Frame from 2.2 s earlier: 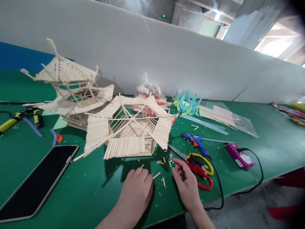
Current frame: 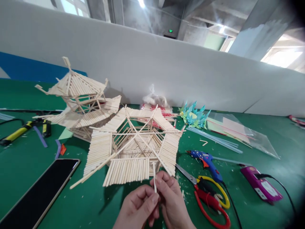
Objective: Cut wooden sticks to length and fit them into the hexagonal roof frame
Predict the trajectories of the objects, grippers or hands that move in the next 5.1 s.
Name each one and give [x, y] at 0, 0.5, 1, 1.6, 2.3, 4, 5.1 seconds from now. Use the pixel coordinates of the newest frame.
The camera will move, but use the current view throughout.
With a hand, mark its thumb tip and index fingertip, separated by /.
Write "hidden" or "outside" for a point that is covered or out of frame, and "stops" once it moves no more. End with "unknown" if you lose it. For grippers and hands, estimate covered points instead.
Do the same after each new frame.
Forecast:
short wooden stick: [155, 178] [151, 174] [150, 174] [150, 177] [150, 177] [151, 226] [147, 224]
red and yellow scissors: [206, 193] [206, 193] [206, 193] [206, 193] [206, 193] [203, 190] outside
right hand: [158, 177]/[156, 185] [154, 172]/[153, 180] [152, 172]/[152, 181] [151, 170]/[151, 182] [151, 170]/[150, 180] [216, 206]/[210, 182] outside/[180, 217]

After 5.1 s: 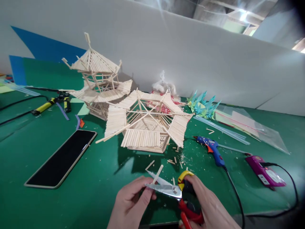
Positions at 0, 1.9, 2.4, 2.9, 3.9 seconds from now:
short wooden stick: [157, 176] hidden hidden [168, 192] [164, 171]
red and yellow scissors: [183, 196] [183, 200] [185, 204] [182, 209] [178, 191]
right hand: [188, 214]/[184, 181] [182, 212]/[179, 192] [181, 212]/[179, 196] [180, 226]/[178, 198] [176, 212]/[174, 186]

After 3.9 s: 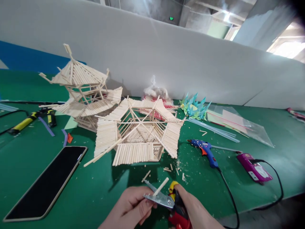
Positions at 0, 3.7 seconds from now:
short wooden stick: [160, 188] [151, 187]
left hand: [155, 199]/[159, 213] [151, 190]/[155, 196]

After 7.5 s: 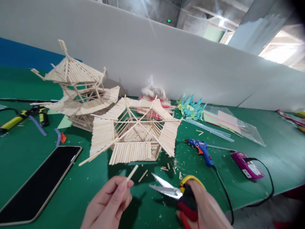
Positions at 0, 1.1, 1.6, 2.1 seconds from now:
short wooden stick: [131, 175] [156, 211] hidden hidden
red and yellow scissors: [184, 196] [178, 188] stops
left hand: [127, 180]/[131, 189] [158, 204]/[156, 222] [123, 181]/[122, 215] unknown
right hand: [186, 212]/[182, 189] [159, 213]/[162, 220] unknown

